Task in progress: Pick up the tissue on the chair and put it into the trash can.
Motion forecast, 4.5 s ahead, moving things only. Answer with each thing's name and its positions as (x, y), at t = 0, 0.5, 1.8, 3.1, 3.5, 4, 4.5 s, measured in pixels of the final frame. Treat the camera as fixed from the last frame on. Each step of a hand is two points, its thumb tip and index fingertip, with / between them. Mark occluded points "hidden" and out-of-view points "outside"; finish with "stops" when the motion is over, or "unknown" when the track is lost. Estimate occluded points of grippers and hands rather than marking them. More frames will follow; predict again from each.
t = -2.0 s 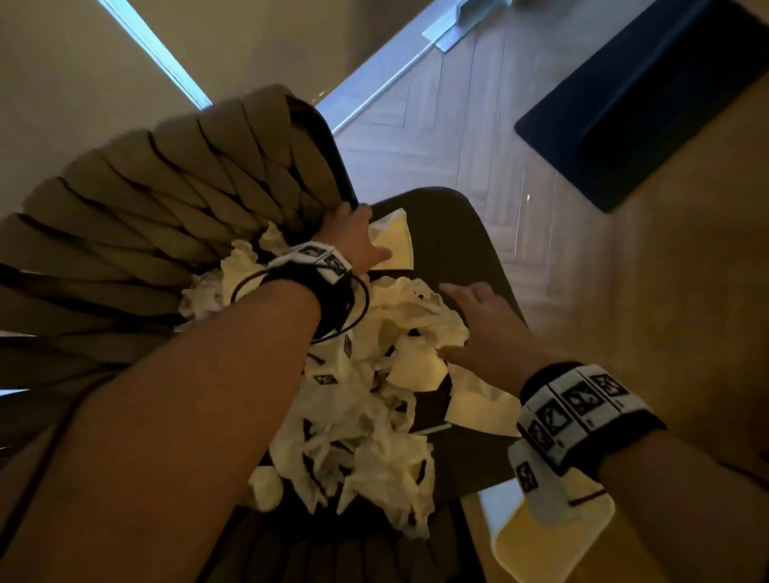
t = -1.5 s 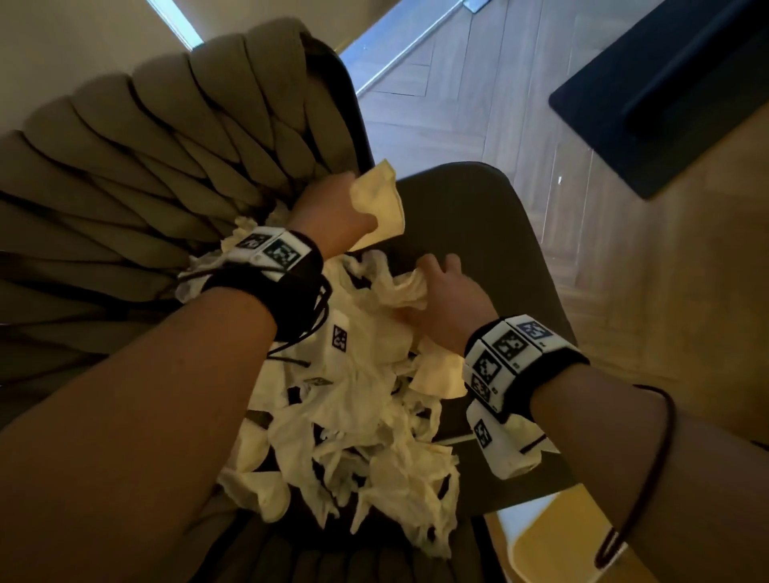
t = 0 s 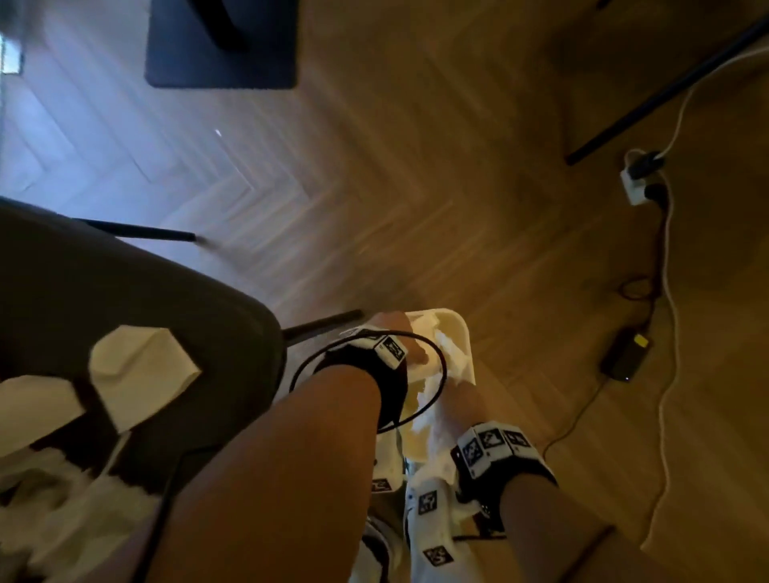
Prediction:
flattened cream paper piece: (142, 373) (142, 373) (125, 378) (33, 320) (69, 326) (22, 296) (152, 261)
crushed paper cup: (34, 410) (34, 410) (34, 410) (34, 410) (34, 410) (34, 410) (63, 302)
large wrinkled tissue sheet: hidden hidden outside outside outside outside (131, 346)
left hand: (433, 353)/(410, 343) (432, 347)/(416, 343) (4, 389)/outside outside outside outside (96, 340)/(33, 261)
right hand: (439, 385)/(446, 389) (438, 361)/(441, 370) (117, 362)/(114, 325) (14, 328)/(15, 322) (20, 312)/(34, 277) outside/(6, 309) (99, 304)/(136, 278)

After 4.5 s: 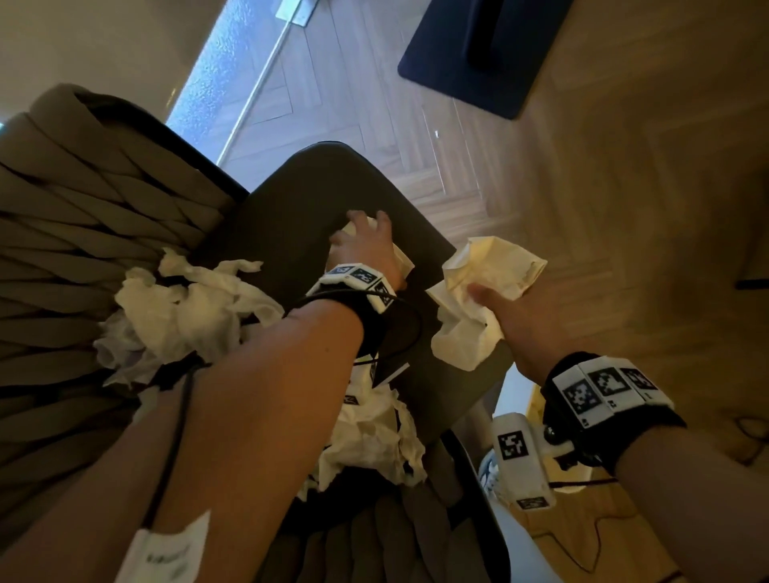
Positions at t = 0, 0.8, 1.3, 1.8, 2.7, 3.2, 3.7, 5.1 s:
flattened cream paper piece: (507, 267) (513, 289) (639, 377) (585, 436) hidden hidden hidden hidden
crushed paper cup: (387, 252) (369, 268) (604, 330) (585, 392) hidden hidden hidden hidden
large wrinkled tissue sheet: (466, 315) (482, 334) (604, 411) (575, 449) hidden hidden hidden hidden
large bunch of ragged tissue: (373, 435) (373, 435) (373, 435) (373, 435) (373, 435) (353, 395) (273, 353) (318, 311)
left hand: (406, 290)/(384, 218) (369, 262)/(371, 245) (604, 319)/(618, 310) (590, 410)/(593, 397) (490, 260)/(483, 252) (340, 319)/(346, 299) (271, 299)/(277, 302) (308, 303)/(316, 261)
right hand: (471, 283)/(482, 270) (482, 308)/(494, 287) (613, 393)/(620, 378) (575, 444)/(593, 442) (526, 378)/(521, 361) (385, 429)/(357, 358) (359, 428)/(343, 407) (428, 365)/(425, 344)

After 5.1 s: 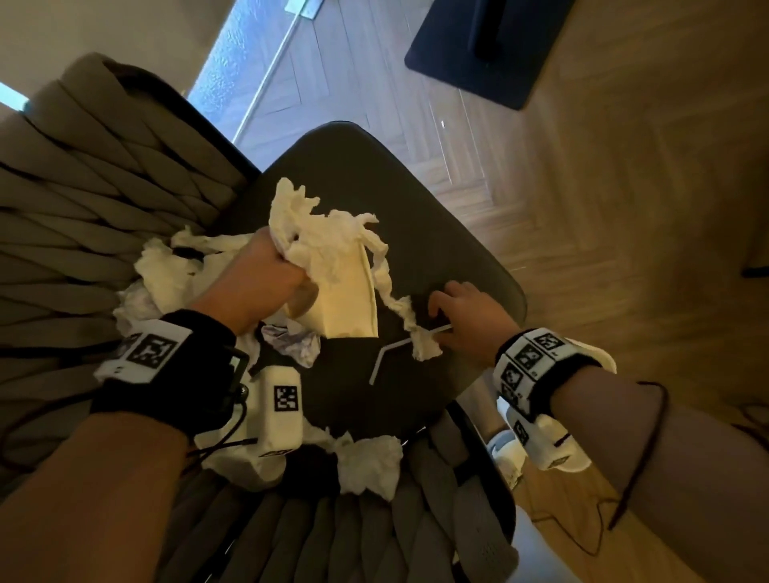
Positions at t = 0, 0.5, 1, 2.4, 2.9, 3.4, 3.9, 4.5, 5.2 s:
large bunch of ragged tissue: (333, 264) (562, 317) (637, 420) hidden hidden hidden hidden hidden hidden
small white tissue: (368, 464) (368, 464) (368, 464) (368, 464) (372, 482) (323, 413) (395, 320) (631, 374) hidden
crumpled printed paper with tissue strip: (292, 340) (292, 340) (292, 340) (292, 340) (292, 340) (297, 333) (449, 317) (625, 446) hidden
left hand: (323, 263)/(330, 224) (536, 324)/(556, 319) (631, 407)/(621, 388) (355, 455)/(385, 413) (359, 472)/(383, 443) (329, 396)/(331, 390) (397, 322)/(394, 320) (609, 384)/(601, 374) (606, 383)/(597, 384)
right hand: (435, 335)/(432, 315) (550, 338)/(542, 327) (630, 455)/(643, 463) (435, 284)/(429, 275) (291, 344)/(259, 275) (286, 330)/(286, 324) (433, 317)/(448, 310) (621, 428)/(621, 432) (611, 407)/(607, 392)

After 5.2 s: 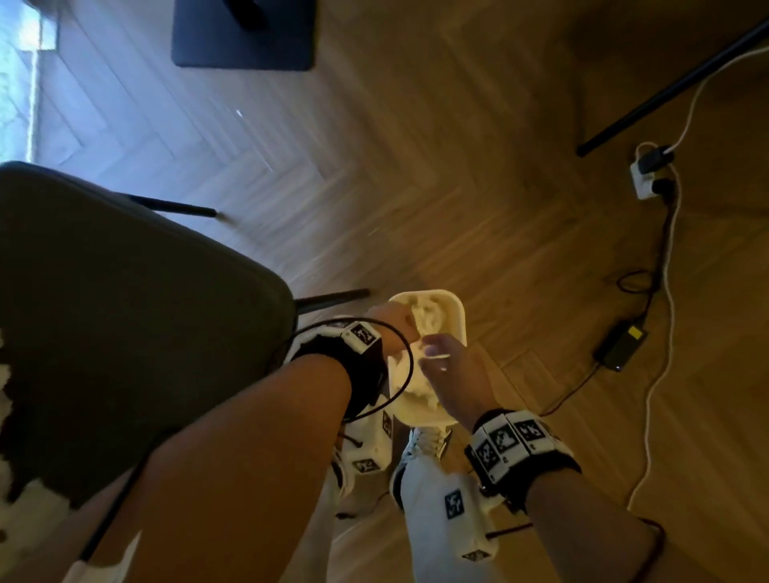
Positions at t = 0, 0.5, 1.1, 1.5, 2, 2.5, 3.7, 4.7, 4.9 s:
tissue with twisted tail: outside outside outside outside outside outside outside (40, 417) (49, 421)
crumpled cream tissue: outside outside outside outside outside outside outside (16, 408) (26, 412)
flat white tissue: outside outside outside outside outside hidden (10, 496) (109, 495) (61, 494)
left hand: (411, 335)/(412, 337) (26, 323)/(21, 289) outside outside outside outside (66, 552)/(108, 472) (124, 580)/(152, 538) (99, 535)/(121, 504)
right hand: (422, 359)/(420, 343) (138, 328)/(132, 317) outside outside outside outside (10, 374)/(20, 380) (79, 379)/(73, 401) (83, 388)/(83, 408)

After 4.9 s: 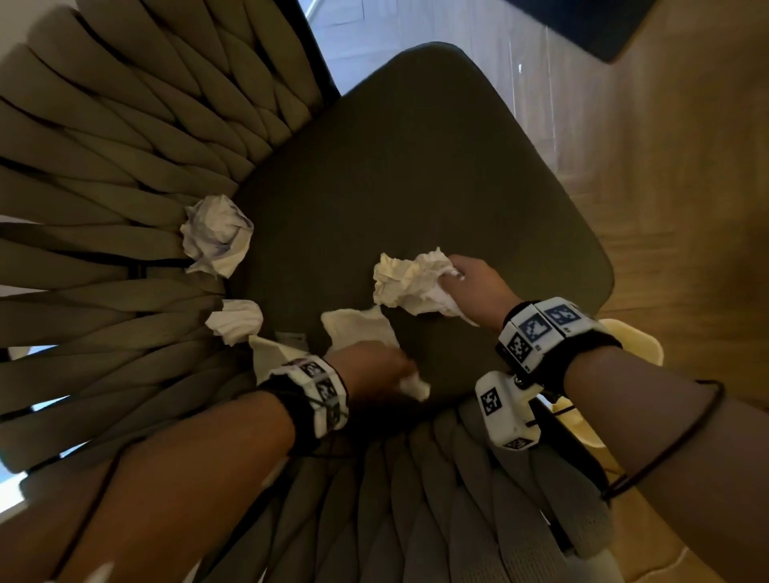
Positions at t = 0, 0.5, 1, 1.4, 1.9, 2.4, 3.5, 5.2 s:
tissue with twisted tail: (415, 285) (499, 281) (631, 373) (607, 380) hidden hidden hidden hidden
crumpled cream tissue: (427, 274) (499, 248) (649, 366) hidden hidden hidden hidden hidden
flat white tissue: (364, 337) (523, 294) (666, 387) hidden hidden hidden hidden hidden
long twisted tissue: (411, 385) (518, 310) (675, 395) hidden hidden hidden hidden hidden
crumpled paper ball: (216, 236) (216, 236) (216, 236) (216, 236) (216, 236) (216, 236) (216, 236) (659, 378)
small white paper wad: (236, 321) (236, 321) hidden hidden hidden (248, 315) (240, 297) (667, 363)
folded cream paper piece: (274, 357) (274, 357) (274, 357) (274, 357) (274, 357) (274, 357) (280, 367) (637, 401)
left hand: (405, 388)/(405, 371) (501, 260)/(501, 251) (679, 267)/(669, 252) (664, 284)/(652, 277) (395, 284)/(398, 285) (258, 335)/(236, 308) (231, 293)/(226, 299) (669, 367)/(649, 360)
right hand: (444, 273)/(440, 290) (509, 222)/(467, 239) (658, 372)/(648, 370) (632, 379)/(651, 381) (588, 304)/(596, 317) (439, 245)/(445, 248) (280, 357)/(284, 341) (639, 396)/(628, 408)

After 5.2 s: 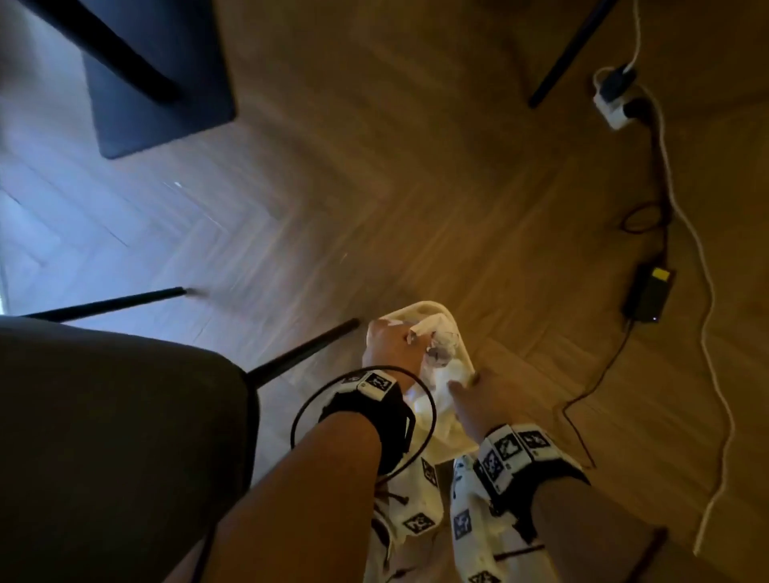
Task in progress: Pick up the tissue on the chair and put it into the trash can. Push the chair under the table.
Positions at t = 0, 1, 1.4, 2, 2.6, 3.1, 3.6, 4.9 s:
woven-back chair: (120, 433) (120, 433) (120, 433) (120, 433) (120, 433) (120, 433) (120, 433) (109, 474)
crumpled paper ball: (437, 349) hidden hidden hidden (369, 365) (369, 365) hidden hidden
squashed cream paper cup: outside outside outside outside (416, 369) (384, 443) hidden hidden
left hand: (426, 337)/(417, 339) outside outside outside outside outside unknown
right hand: (443, 381)/(459, 391) (121, 420)/(134, 407) outside outside (420, 389)/(444, 379) (365, 432)/(374, 442) unknown

